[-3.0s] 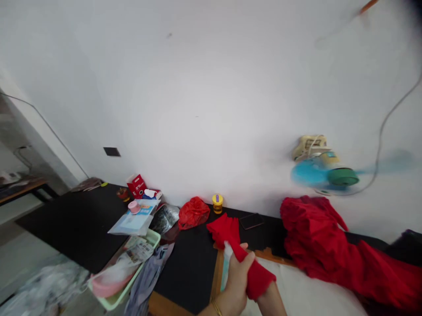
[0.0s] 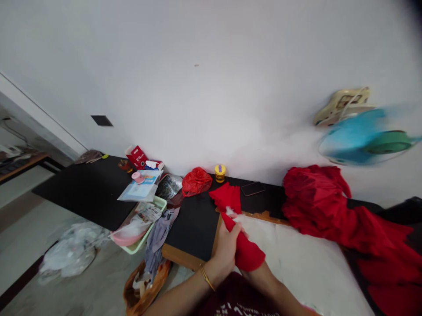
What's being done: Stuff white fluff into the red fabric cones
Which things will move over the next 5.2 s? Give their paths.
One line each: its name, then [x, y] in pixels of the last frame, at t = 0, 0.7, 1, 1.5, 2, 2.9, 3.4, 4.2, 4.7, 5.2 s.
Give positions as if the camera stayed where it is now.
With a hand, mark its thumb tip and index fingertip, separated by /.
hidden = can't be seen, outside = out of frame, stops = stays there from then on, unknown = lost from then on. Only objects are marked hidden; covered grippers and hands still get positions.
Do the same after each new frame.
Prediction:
red fabric cone: [245, 249] [234, 240] [224, 244] [219, 250] [226, 248] [240, 245] [240, 242] [238, 245] [232, 228] [234, 229]
clump of white fluff: [231, 213] [234, 222] [235, 225] [236, 228] [239, 229] [247, 230] [251, 239] [249, 235] [247, 240] [248, 243]
left hand: [241, 223]/[235, 218] [227, 220]/[228, 223] [219, 226]/[218, 230] [218, 234]/[214, 237] unknown
right hand: [238, 252]/[228, 234] [235, 255]/[227, 247] [236, 265]/[226, 258] [250, 244]/[242, 236] [288, 247]/[287, 251] [297, 240]/[302, 227] [271, 241]/[266, 243] [258, 237]/[255, 240] [258, 238]/[253, 236] [260, 243]/[260, 242]

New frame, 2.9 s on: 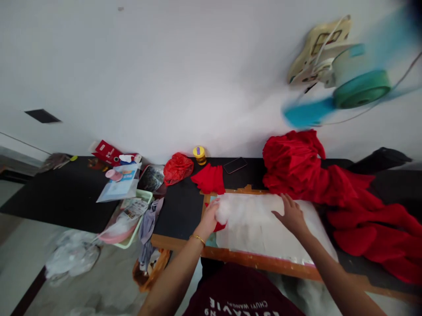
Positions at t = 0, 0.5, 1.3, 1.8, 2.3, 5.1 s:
red fabric cone: [218, 226] [217, 224] [214, 229] [208, 213] stops
clump of white fluff: [225, 211] [227, 219] [224, 217] [223, 222] [224, 224] [227, 224]
left hand: [222, 204]/[220, 199] [228, 217]/[226, 217] [221, 220]/[220, 223] [222, 225]/[224, 220] [219, 226]/[221, 222] [227, 219]/[227, 218]
right hand: [273, 208]/[277, 196] [247, 217]/[243, 219] [231, 218]/[231, 220] [232, 218]/[229, 216] [236, 222]/[236, 220] [232, 226]/[229, 225]

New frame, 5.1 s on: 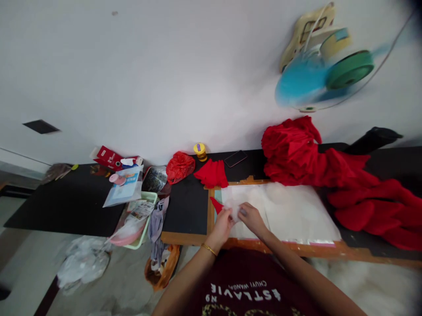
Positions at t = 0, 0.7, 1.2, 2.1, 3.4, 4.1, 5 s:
red fabric cone: [217, 206] [219, 208] [223, 210] [228, 198] [208, 194] [210, 207] [205, 204]
clump of white fluff: [234, 213] [237, 214] [258, 218] [242, 209] hidden hidden hidden
left hand: [234, 208]/[234, 208] [237, 223]/[236, 221] [232, 224]/[227, 215] [239, 207]/[242, 206] [210, 189]/[211, 184] [218, 203]/[217, 199] unknown

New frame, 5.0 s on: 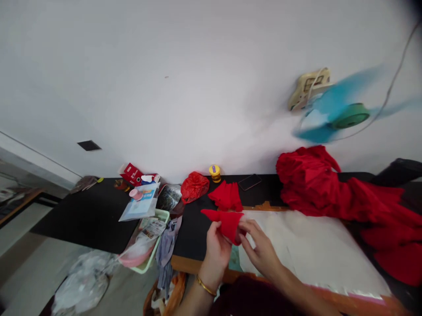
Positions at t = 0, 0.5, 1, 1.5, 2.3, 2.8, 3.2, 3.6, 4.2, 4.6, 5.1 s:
red fabric cone: [226, 223] [223, 226] [222, 227] [224, 227] [245, 237] [248, 235] [250, 233] [252, 235] [261, 236] [269, 234] outside
clump of white fluff: hidden [234, 229] [230, 231] [237, 237] [247, 247] [251, 242] [256, 243] hidden hidden hidden hidden
right hand: [243, 234]/[235, 224] [245, 242]/[237, 230] [250, 235]/[241, 226] [245, 248]/[238, 237] [252, 227]/[250, 215] [255, 242]/[252, 221] [256, 245]/[253, 218] [266, 244]/[262, 239] [260, 233]/[256, 238] [273, 235]/[263, 238] outside

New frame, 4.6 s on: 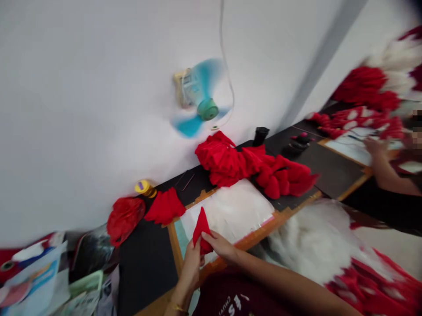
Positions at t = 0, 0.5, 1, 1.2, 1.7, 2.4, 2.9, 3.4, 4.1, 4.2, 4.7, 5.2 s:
red fabric cone: [202, 233] [297, 242] hidden hidden hidden hidden hidden hidden hidden hidden hidden hidden
red fabric cone: hidden hidden hidden hidden [172, 208] [163, 214] [160, 221] [181, 259] [185, 240] [186, 238] [196, 241] [193, 239]
small tuft of white fluff: hidden hidden hidden hidden hidden hidden hidden hidden [208, 227] [208, 227] [187, 240] hidden
left hand: [204, 232]/[205, 237] [231, 245]/[222, 241] [218, 248]/[212, 250] [206, 261]/[201, 266] unknown
right hand: [203, 234]/[200, 239] [301, 252]/[300, 245] [287, 243]/[282, 242] [217, 221]/[213, 222] [181, 209]/[176, 205] [161, 217]/[160, 217] [161, 220]/[159, 222] [207, 231]/[202, 224] [209, 232]/[206, 222] [210, 232]/[206, 221] [215, 214]/[211, 211] [222, 235]/[223, 238]

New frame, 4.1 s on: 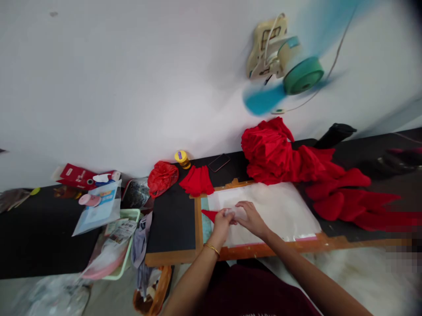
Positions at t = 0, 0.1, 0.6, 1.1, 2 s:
red fabric cone: [211, 215] [212, 214] [221, 221] [217, 217] [219, 206]
small tuft of white fluff: [236, 213] [236, 213] [213, 216] hidden hidden
left hand: [236, 212]/[234, 211] [237, 212]/[233, 210] [218, 213]/[214, 213] [234, 231]/[226, 217] [226, 215]/[229, 212]
right hand: [236, 218]/[235, 207] [238, 218]/[235, 207] [245, 204]/[241, 199] [248, 226]/[248, 229] [225, 217]/[222, 215]

